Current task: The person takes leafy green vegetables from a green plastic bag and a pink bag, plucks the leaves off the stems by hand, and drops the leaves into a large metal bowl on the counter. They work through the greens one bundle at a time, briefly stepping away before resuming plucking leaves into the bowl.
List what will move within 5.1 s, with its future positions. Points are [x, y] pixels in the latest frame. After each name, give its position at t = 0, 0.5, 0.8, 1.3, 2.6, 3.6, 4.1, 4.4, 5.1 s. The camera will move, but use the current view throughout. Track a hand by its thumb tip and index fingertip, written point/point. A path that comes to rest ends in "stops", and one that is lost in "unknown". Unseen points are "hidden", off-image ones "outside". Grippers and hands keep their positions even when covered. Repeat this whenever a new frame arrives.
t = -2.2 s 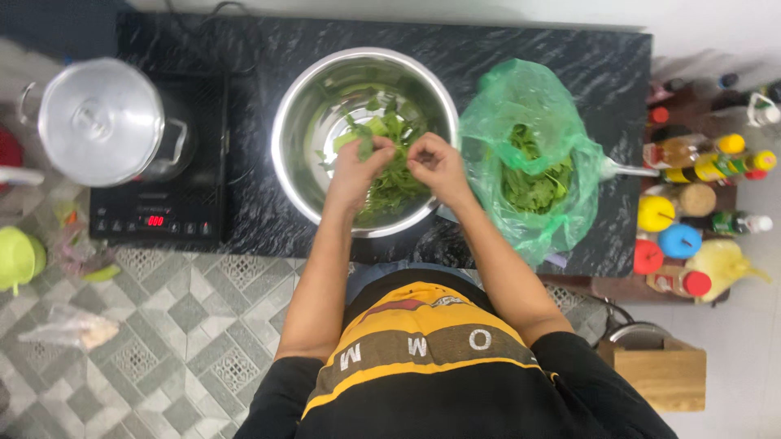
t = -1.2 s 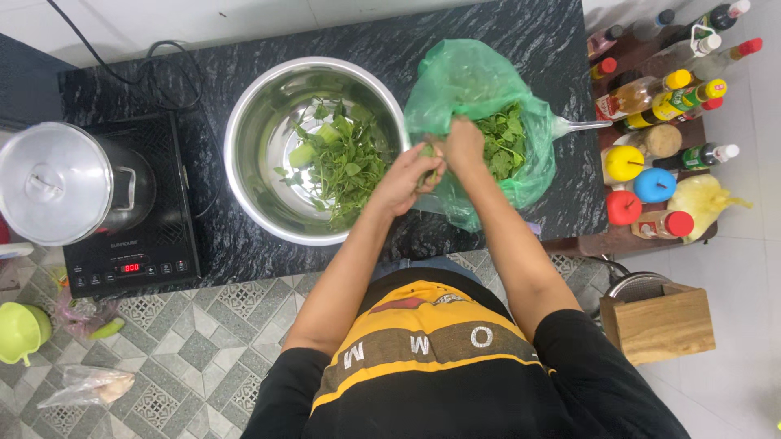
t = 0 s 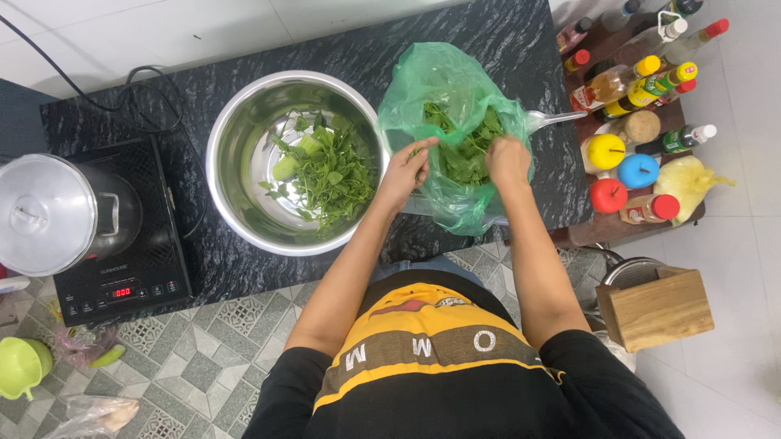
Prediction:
small leafy sprig: [483, 144] [499, 161] [481, 156] [436, 153] [314, 156] hidden hidden hidden hidden
long curly vine stem: hidden hidden hidden hidden hidden hidden hidden [439, 96] [529, 74]
left hand: [425, 153]/[435, 143] [448, 155]/[457, 146] [455, 159]/[457, 152] [427, 156]/[425, 152] [302, 157]/[305, 161] [415, 155]/[413, 156] [409, 96]/[405, 75] [409, 105]/[415, 107] [398, 107]/[398, 112]
right hand: [491, 144]/[490, 142] [519, 172]/[519, 170] [503, 173]/[505, 169] [444, 155]/[443, 148] [326, 155]/[325, 154] [472, 160]/[472, 155] [436, 87]/[425, 78] [404, 102]/[417, 85] [542, 63]/[528, 66]

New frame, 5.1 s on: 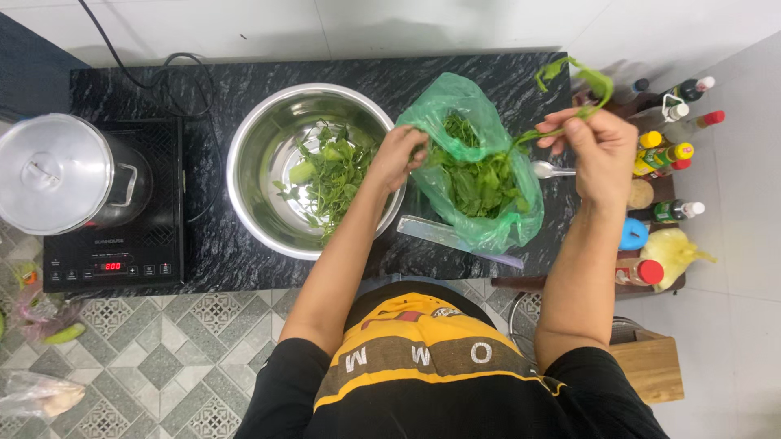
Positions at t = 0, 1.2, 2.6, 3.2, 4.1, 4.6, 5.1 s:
long curly vine stem: [555, 126] [624, 109] [503, 133] stops
small leafy sprig: hidden [455, 150] [415, 154] [382, 152] [327, 143] [332, 158] [334, 160]
left hand: [425, 134]/[424, 138] [453, 181]/[452, 180] [400, 170]/[401, 170] [367, 168]/[368, 166] [309, 159]/[316, 157] [324, 168]/[332, 169] [322, 168]/[335, 174]
right hand: [569, 118]/[555, 119] [712, 90]/[674, 106] [423, 162]/[420, 156] [404, 143]/[404, 142] [365, 162]/[363, 154] [333, 149]/[317, 138] [341, 154]/[332, 146]

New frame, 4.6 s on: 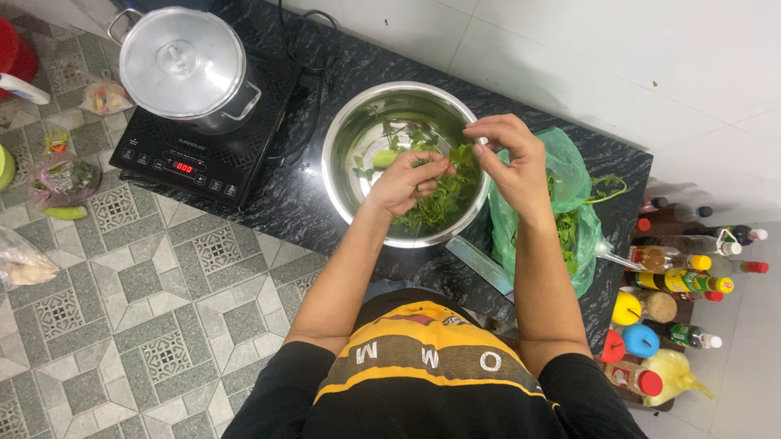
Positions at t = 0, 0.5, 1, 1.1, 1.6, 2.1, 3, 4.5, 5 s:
long curly vine stem: [593, 199] [593, 199] [593, 199] [593, 199] [593, 199] [593, 199] [637, 229] [480, 123] [489, 109]
small leafy sprig: [461, 156] [460, 159] [469, 156] [470, 152] [458, 156] [537, 203] hidden hidden hidden
left hand: [442, 162]/[446, 166] [442, 161]/[449, 171] [451, 163]/[453, 167] [450, 160]/[452, 165] [445, 157]/[447, 161] [526, 213]/[533, 215] [559, 224]/[549, 237] [437, 164]/[440, 168] [438, 160]/[440, 165]
right hand: [477, 148]/[471, 133] [475, 156]/[471, 146] [485, 143]/[484, 140] [487, 141]/[485, 137] [469, 162]/[469, 153] [575, 208]/[574, 203] [636, 230]/[633, 226] [465, 149]/[460, 142] [474, 136]/[473, 137]

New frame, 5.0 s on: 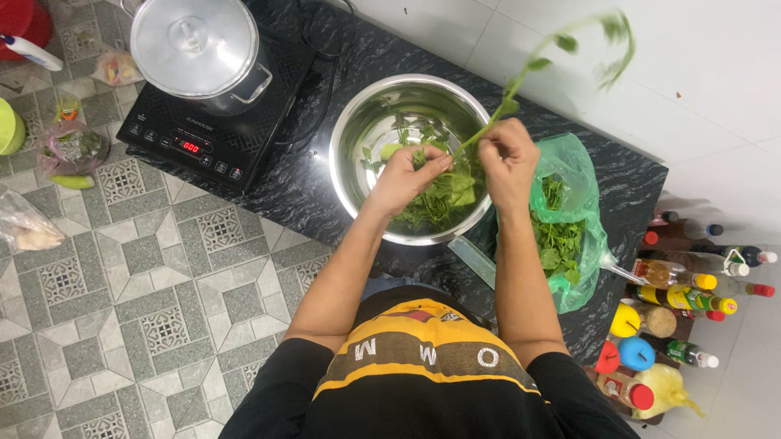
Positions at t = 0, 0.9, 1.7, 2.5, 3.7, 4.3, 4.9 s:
long curly vine stem: [503, 112] [492, 119] [474, 103] [458, 126] [397, 115] [437, 123] [519, 171]
left hand: [446, 161]/[448, 167] [448, 151]/[447, 156] [446, 153]/[445, 154] [421, 156]/[421, 158] [429, 128]/[436, 135] [437, 134]/[428, 163] [514, 180]/[498, 207]
right hand: [486, 139]/[484, 140] [478, 140]/[475, 140] [454, 164]/[453, 161] [495, 106]/[500, 98] [450, 155]/[445, 151] [499, 200]/[494, 193] [545, 220]/[555, 214]

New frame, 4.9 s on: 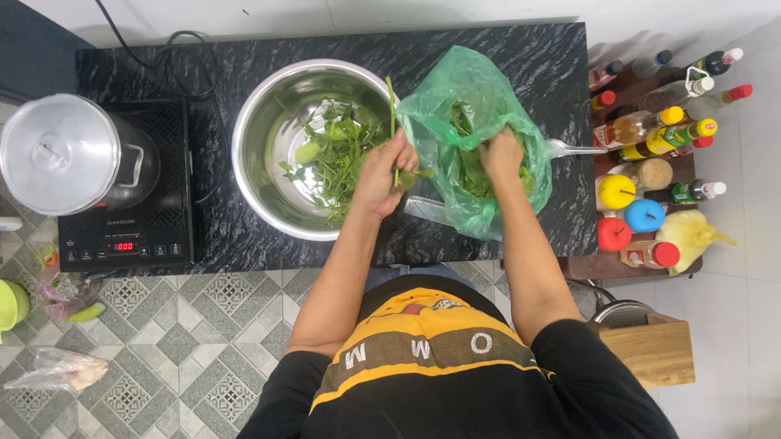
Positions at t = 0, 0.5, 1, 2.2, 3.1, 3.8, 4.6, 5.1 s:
long curly vine stem: [393, 119] [433, 123] [388, 115] [313, 133] [364, 119] [408, 128] [448, 134] [427, 138]
small leafy sprig: [491, 149] [523, 151] [433, 126] [347, 155] hidden hidden hidden hidden
bunch of broad green leaves: hidden hidden hidden hidden [505, 156] [491, 157] [543, 154] [476, 132]
left hand: [397, 130]/[398, 162] [443, 152]/[451, 157] [417, 155]/[416, 153] [342, 155]/[342, 157] [373, 144]/[375, 149] [417, 155]/[421, 154] [458, 169]/[449, 164] [430, 162]/[442, 159]
right hand: [476, 141]/[483, 131] [532, 155]/[536, 150] [441, 129]/[445, 123] [354, 158]/[354, 152] [436, 167]/[435, 162] [489, 162]/[497, 148] [565, 149]/[558, 134] [498, 137]/[494, 113]

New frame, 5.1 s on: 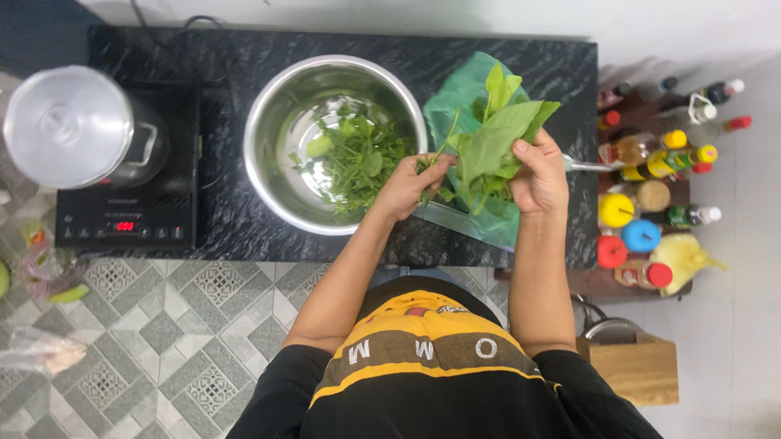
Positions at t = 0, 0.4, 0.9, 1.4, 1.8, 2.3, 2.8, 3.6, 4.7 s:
long curly vine stem: [444, 140] [331, 113] [335, 118] [331, 125] [310, 122] [320, 115] [313, 106] [254, 136] [323, 136]
bunch of broad green leaves: [498, 137] [403, 112] [361, 124] [363, 127] [368, 126] [351, 169] [351, 169] [354, 123] [338, 133]
single broad dark leaf: hidden hidden hidden hidden [330, 133] [336, 135] [317, 137] [259, 163] [319, 159]
left hand: [446, 164]/[457, 162] [373, 151]/[367, 141] [362, 150]/[359, 146] [337, 146]/[342, 140] [314, 148]/[320, 139] [317, 148]/[328, 137] [331, 137]/[338, 128] [290, 156]/[279, 161] [348, 161]/[346, 162]
right hand: [518, 144]/[515, 120] [422, 120]/[421, 100] [376, 132]/[373, 117] [388, 120]/[382, 111] [396, 116]/[391, 112] [355, 143]/[350, 135] [349, 143]/[344, 137] [372, 157]/[370, 155] [368, 158]/[363, 141]

